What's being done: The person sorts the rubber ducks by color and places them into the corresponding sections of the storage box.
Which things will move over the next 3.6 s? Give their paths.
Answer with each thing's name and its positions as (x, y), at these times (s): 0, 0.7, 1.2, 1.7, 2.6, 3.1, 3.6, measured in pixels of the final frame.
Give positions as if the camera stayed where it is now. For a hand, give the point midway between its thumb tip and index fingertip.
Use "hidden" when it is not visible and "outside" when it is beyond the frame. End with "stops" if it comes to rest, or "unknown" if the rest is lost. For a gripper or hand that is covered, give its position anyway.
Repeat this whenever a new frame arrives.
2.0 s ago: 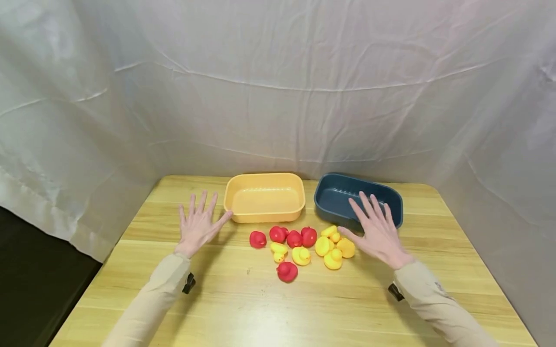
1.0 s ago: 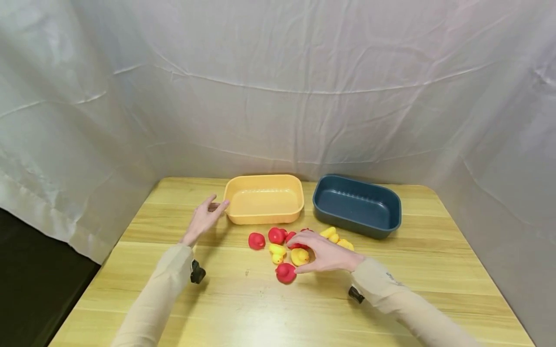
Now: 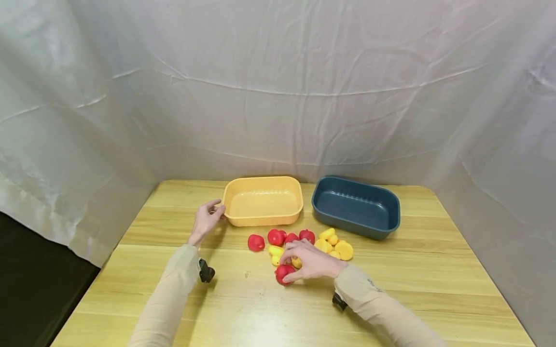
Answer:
red rubber duck: (285, 275) (285, 267) (282, 254) (281, 236) (269, 207) (259, 200) (251, 201)
right hand: (283, 275) (283, 267) (282, 251) (283, 233) (270, 204) (259, 197) (251, 198)

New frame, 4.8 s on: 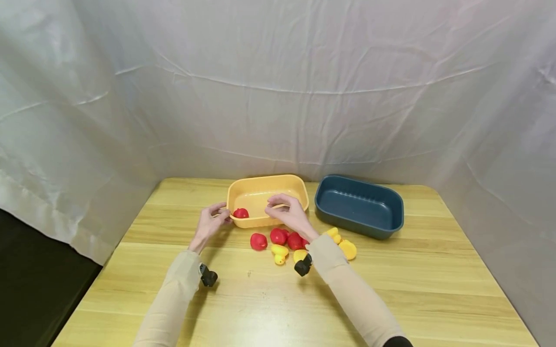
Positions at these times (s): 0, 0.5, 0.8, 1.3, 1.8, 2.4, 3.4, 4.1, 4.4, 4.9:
red rubber duck: (307, 242) (307, 242) (307, 242) (307, 242) (307, 242) (307, 242) (309, 240) (310, 235) (306, 229) (302, 222)
right hand: (268, 206) (289, 219) (299, 225) (310, 232) (310, 234) (310, 236) (310, 236) (309, 231) (307, 227) (302, 220)

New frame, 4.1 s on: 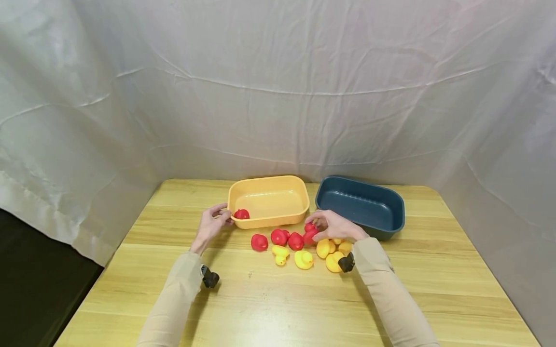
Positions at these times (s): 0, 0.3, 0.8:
red rubber duck: (311, 235) (307, 230) (303, 222)
right hand: (310, 232) (308, 228) (303, 221)

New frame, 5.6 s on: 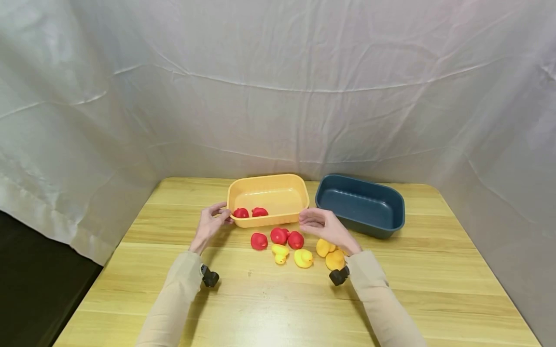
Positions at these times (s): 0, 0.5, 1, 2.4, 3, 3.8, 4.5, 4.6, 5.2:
red rubber duck: (295, 240) (295, 240) (295, 240) (295, 240) (295, 240) (294, 235) (291, 225) (291, 223) (289, 214)
right hand: (302, 222) (300, 232) (298, 235) (296, 238) (297, 238) (296, 231) (294, 222) (294, 220) (292, 212)

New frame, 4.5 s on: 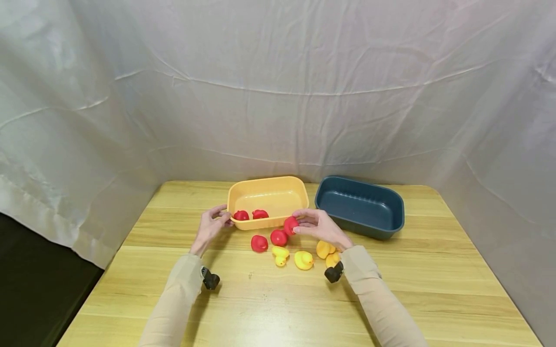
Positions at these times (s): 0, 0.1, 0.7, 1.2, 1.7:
red rubber duck: (291, 227) (291, 225) (289, 216) (289, 209) (287, 204)
right hand: (294, 224) (293, 222) (292, 214) (292, 208) (290, 201)

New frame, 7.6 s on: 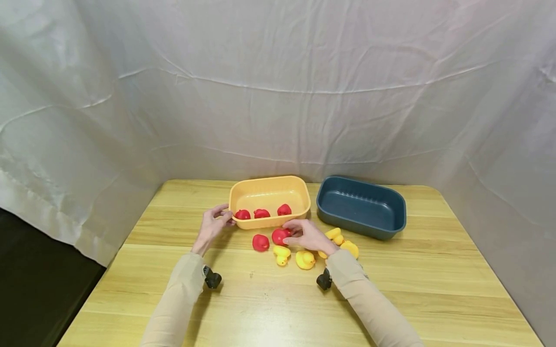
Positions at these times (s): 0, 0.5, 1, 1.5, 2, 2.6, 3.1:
red rubber duck: (281, 236) (280, 237) (281, 237) (282, 235) (280, 233) (278, 228) (277, 223)
right hand: (284, 234) (285, 233) (285, 234) (285, 233) (285, 231) (283, 227) (282, 223)

